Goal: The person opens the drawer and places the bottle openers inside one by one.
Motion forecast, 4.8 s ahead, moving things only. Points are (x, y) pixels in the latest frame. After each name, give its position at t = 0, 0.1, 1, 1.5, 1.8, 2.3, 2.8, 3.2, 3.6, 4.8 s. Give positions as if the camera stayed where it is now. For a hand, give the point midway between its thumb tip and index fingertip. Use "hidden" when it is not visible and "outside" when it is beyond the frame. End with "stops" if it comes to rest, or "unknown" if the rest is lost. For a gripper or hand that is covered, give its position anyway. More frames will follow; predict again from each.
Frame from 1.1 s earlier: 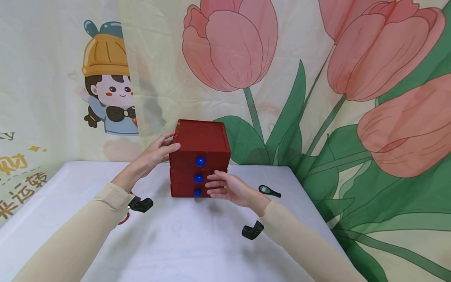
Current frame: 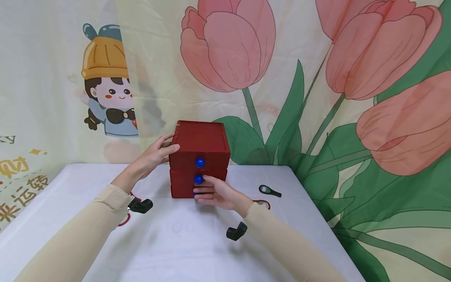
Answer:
red middle drawer with blue knob: (199, 178) (199, 178) (199, 178) (197, 179) (197, 180) (196, 182) (197, 184) (196, 186) (197, 188) (197, 195)
right hand: (198, 181) (196, 181) (194, 180) (193, 182) (193, 184) (193, 187) (192, 192) (192, 195) (192, 200) (192, 213)

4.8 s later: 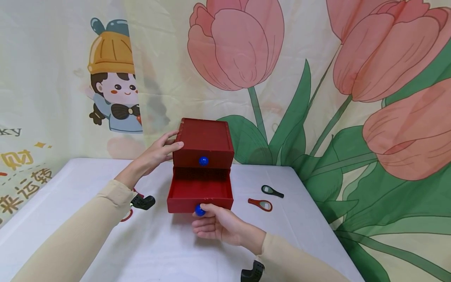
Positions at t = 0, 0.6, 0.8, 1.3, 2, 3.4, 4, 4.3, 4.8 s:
right hand: (195, 211) (195, 216) (195, 217) (194, 219) (216, 224) (257, 204) (256, 207) (256, 207) (254, 201)

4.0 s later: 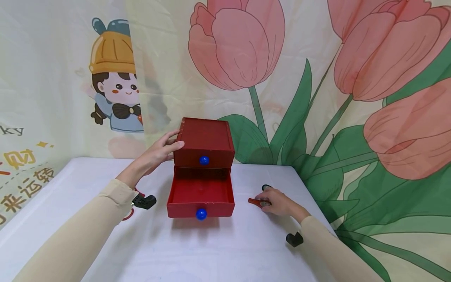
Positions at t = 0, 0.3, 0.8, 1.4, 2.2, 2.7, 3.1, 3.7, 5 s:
red bottle opener: (259, 203) (260, 203) (258, 197) (253, 187) (229, 181) (214, 182) (206, 184) (194, 189) (189, 197)
right hand: (257, 206) (256, 207) (255, 201) (250, 190) (226, 184) (212, 186) (203, 188) (192, 192) (192, 193)

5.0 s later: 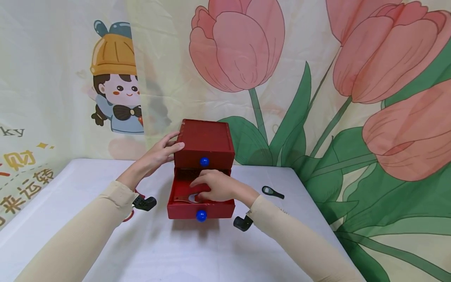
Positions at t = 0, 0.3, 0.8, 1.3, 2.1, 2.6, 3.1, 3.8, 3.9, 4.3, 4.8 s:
black bottle opener: (272, 193) (272, 193) (272, 193) (272, 193) (271, 191) (271, 192) (270, 192) (263, 193) (261, 191) (252, 185) (235, 185)
right hand: (193, 194) (214, 184) (251, 176) (265, 178) (268, 192) (269, 194) (268, 194) (261, 194) (259, 193) (249, 187) (232, 187)

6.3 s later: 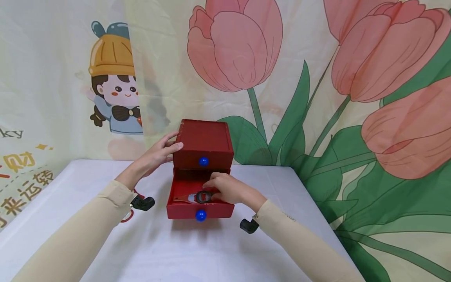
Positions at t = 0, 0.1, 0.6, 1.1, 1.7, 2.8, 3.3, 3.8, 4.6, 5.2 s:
red middle drawer with blue knob: (201, 197) (201, 197) (201, 197) (201, 197) (201, 197) (201, 197) (200, 197) (201, 195) (200, 190) (201, 186)
right hand: (205, 195) (205, 193) (223, 185) (237, 192) (233, 212) (202, 218) (197, 216) (197, 210) (196, 202) (197, 194)

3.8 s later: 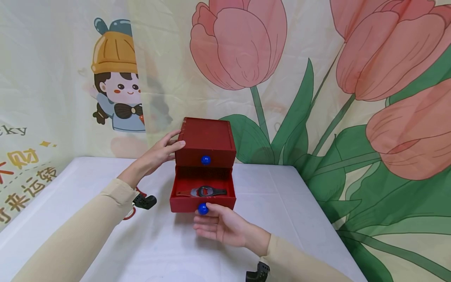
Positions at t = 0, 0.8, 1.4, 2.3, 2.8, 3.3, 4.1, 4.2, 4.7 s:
red middle drawer with blue knob: (203, 193) (202, 189) (203, 185) (204, 179) stops
right hand: (199, 209) (198, 201) (199, 193) (200, 182) (201, 178) (201, 177) (211, 185) (214, 187) (208, 193)

